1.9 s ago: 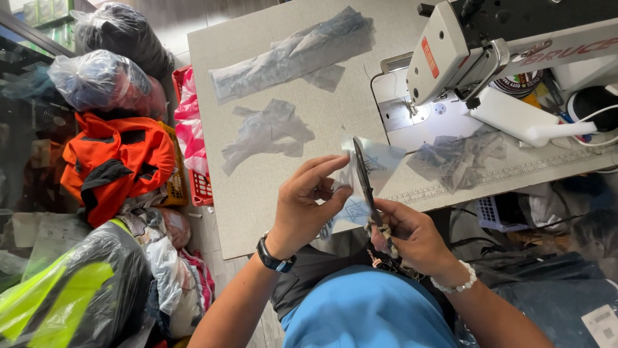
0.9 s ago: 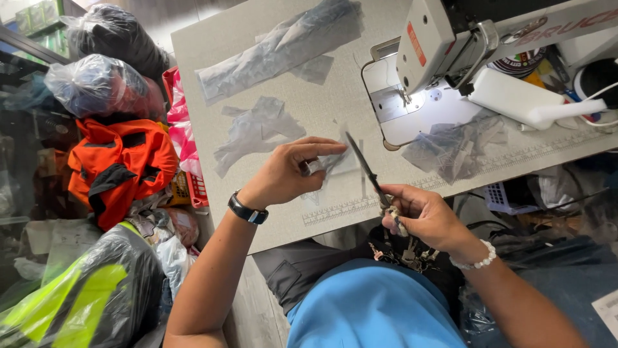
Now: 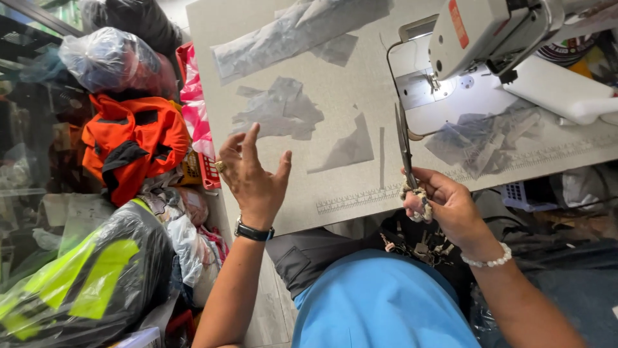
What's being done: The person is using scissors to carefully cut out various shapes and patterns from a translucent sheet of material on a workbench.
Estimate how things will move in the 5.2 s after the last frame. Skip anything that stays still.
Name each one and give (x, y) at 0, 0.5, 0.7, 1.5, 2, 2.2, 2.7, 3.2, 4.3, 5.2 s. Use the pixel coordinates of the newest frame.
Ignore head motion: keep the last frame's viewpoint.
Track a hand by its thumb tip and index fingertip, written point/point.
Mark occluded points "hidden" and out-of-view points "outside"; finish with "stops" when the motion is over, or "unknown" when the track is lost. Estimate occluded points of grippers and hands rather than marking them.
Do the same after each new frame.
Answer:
metal scissors with cloth-wrapped handles: (408, 169) (425, 183) (436, 188) (420, 201) (417, 208) (415, 211) (414, 219) (421, 238) (394, 215) (407, 229)
small translucent film piece with emblems: (350, 149) (357, 136) (361, 133) (397, 156) (402, 170) (400, 181) (392, 200) (384, 216) (372, 171) (368, 183)
left hand: (285, 155)/(255, 124) (356, 154)/(347, 135) (355, 145)/(348, 136) (394, 166)/(402, 144) (392, 181)/(405, 157) (393, 192)/(411, 170) (382, 207)/(405, 190) (369, 218)/(391, 217) (361, 193)/(376, 149) (354, 202)/(369, 155)
right hand: (409, 199)/(409, 171) (422, 214)/(422, 178) (432, 225)/(434, 187) (417, 249)/(420, 200) (419, 257)/(420, 211) (416, 256)/(416, 210) (415, 267)/(413, 217) (438, 282)/(419, 228) (405, 262)/(390, 210) (423, 275)/(406, 226)

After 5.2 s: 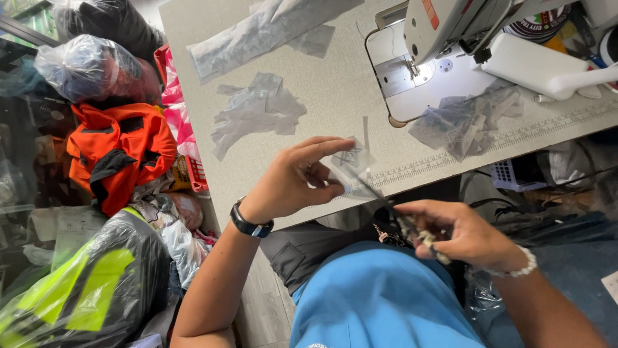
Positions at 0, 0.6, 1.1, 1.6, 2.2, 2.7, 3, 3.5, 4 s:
metal scissors with cloth-wrapped handles: (396, 213) (395, 223) (419, 170) (384, 208) (410, 205) (400, 146) (393, 145) (395, 142) (384, 169)
small translucent film piece with emblems: (352, 168) (333, 183) (372, 172) (347, 138) hidden hidden hidden hidden hidden
long translucent film sheet with lettering and emblems: (270, 31) (270, 31) (270, 31) (270, 31) (270, 31) (288, 3) outside outside (266, 87)
left hand: (340, 189)/(351, 141) (328, 204)/(330, 172) (359, 195)/(362, 154) (339, 142)/(342, 124) (392, 100)/(394, 95) (258, 55)/(228, 3) (256, 50)/(237, 30) (265, 47)/(247, 22) (265, 81)/(248, 48)
right hand: (414, 257)/(395, 210) (435, 249)/(402, 213) (398, 203)/(420, 155) (379, 235)/(387, 198) (402, 227)/(419, 191) (390, 185)/(406, 145) (386, 187)/(400, 145) (387, 186)/(399, 143) (380, 204)/(386, 160)

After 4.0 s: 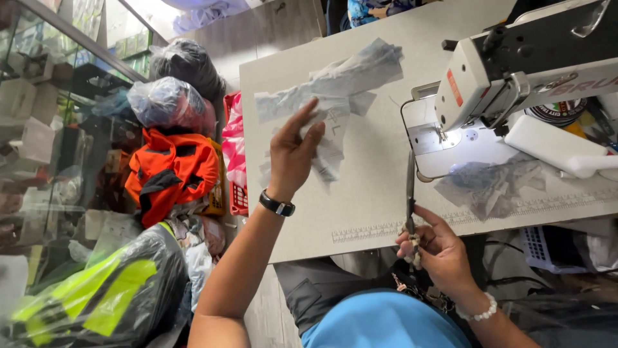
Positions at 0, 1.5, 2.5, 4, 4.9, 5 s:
metal scissors with cloth-wrapped handles: (410, 215) (380, 236) (387, 240) stops
long translucent film sheet with lettering and emblems: (326, 130) (322, 163) (327, 182) (339, 194) (360, 207) (358, 200)
left hand: (321, 127)/(313, 102) (336, 173)/(308, 123) (347, 187)/(332, 126) (339, 180)/(318, 128) (362, 212)/(360, 159) (358, 207)/(346, 150)
right hand: (404, 245)/(413, 208) (388, 282)/(381, 226) (397, 284)/(388, 230) (401, 282)/(392, 232) (397, 275)/(388, 226) (396, 274)/(386, 226)

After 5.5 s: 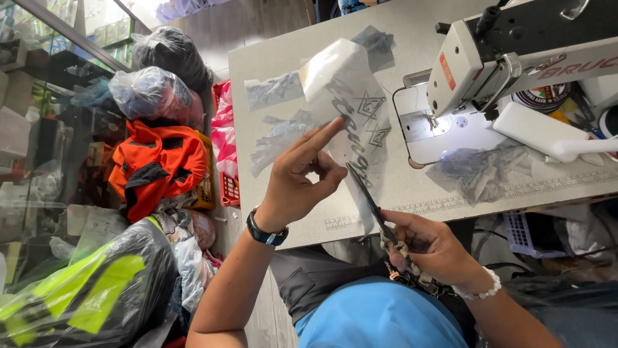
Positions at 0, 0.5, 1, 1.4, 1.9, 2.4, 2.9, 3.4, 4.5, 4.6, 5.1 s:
metal scissors with cloth-wrapped handles: (381, 222) (379, 219) (385, 216) (385, 211) (384, 214) (384, 207) (388, 195) (390, 188) (413, 182) (428, 189) (429, 218)
long translucent film sheet with lettering and emblems: (351, 121) (356, 120) (370, 150) (371, 137) (365, 135) (370, 137) (383, 127) (385, 135) (375, 127) (375, 127) (402, 133)
left hand: (343, 169)/(338, 124) (353, 174)/(337, 126) (357, 196)/(339, 134) (346, 162)/(344, 126) (350, 175)/(353, 137) (358, 186)/(341, 124) (365, 178)/(360, 138) (365, 193)/(367, 150) (372, 270)/(378, 256) (379, 274)/(384, 255) (372, 143)/(386, 120)
right hand: (391, 259)/(381, 213) (386, 259)/(381, 211) (393, 257)/(385, 206) (394, 256)/(388, 208) (391, 256)/(386, 207) (390, 250)/(386, 201) (393, 236)/(391, 190) (388, 225)/(393, 181) (407, 222)/(413, 181) (421, 228)/(429, 186) (424, 254)/(431, 216)

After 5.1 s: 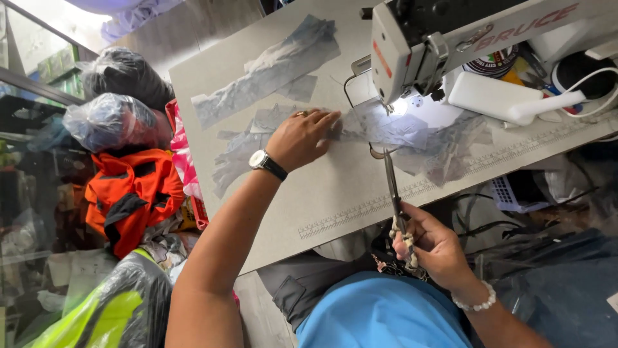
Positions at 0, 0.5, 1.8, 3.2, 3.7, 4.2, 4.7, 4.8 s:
metal scissors with cloth-wrapped handles: (397, 208) (380, 223) (349, 228) (350, 234) (349, 234) (354, 234) (352, 238) (350, 238)
long translucent film sheet with lettering and emblems: (355, 126) (342, 123) (280, 226) (286, 238) (293, 237) stops
left hand: (329, 140)/(338, 113) (293, 115)/(309, 91) (275, 216)/(301, 197) (292, 225)/(310, 195) (289, 225)/(309, 191) (295, 223)/(312, 185) (290, 228)/(321, 201) (291, 226)/(323, 201)
right hand: (396, 246)/(399, 204) (382, 263)/(382, 216) (368, 266)/(343, 218) (375, 274)/(347, 228) (375, 272)/(346, 227) (379, 271)/(348, 227) (376, 277)/(345, 234) (376, 277)/(345, 235)

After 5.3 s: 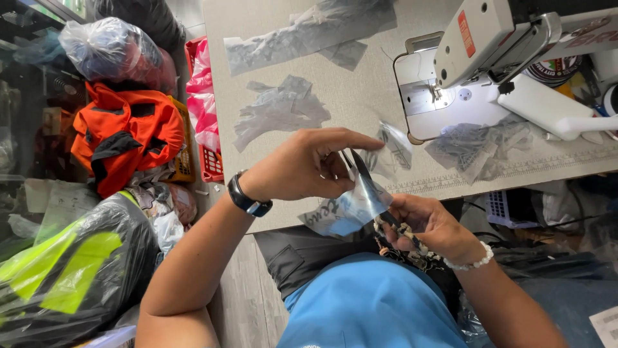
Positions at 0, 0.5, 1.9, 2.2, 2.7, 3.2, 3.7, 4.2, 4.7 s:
metal scissors with cloth-wrapped handles: (382, 210) (379, 192) (379, 194) (379, 195) (388, 204) (391, 200) (432, 188) (407, 190) (404, 182)
long translucent film sheet with lettering and emblems: (362, 191) (375, 189) (374, 190) (374, 188) (375, 185) (374, 174) (394, 74) (371, 39) (313, 35)
left hand: (344, 183)/(380, 145) (364, 180)/(364, 121) (363, 181)/(361, 123) (363, 180)/(363, 121) (357, 185)/(374, 142) (358, 177)/(376, 137) (388, 63)/(383, 16) (392, 70)/(388, 24) (312, 65)/(306, 45)
right hand: (395, 247)/(376, 205) (384, 237)/(373, 203) (393, 243)/(382, 206) (393, 243)/(381, 205) (400, 242)/(391, 200) (403, 238)/(393, 196) (431, 221)/(432, 186) (414, 214)/(407, 195) (404, 208)/(405, 181)

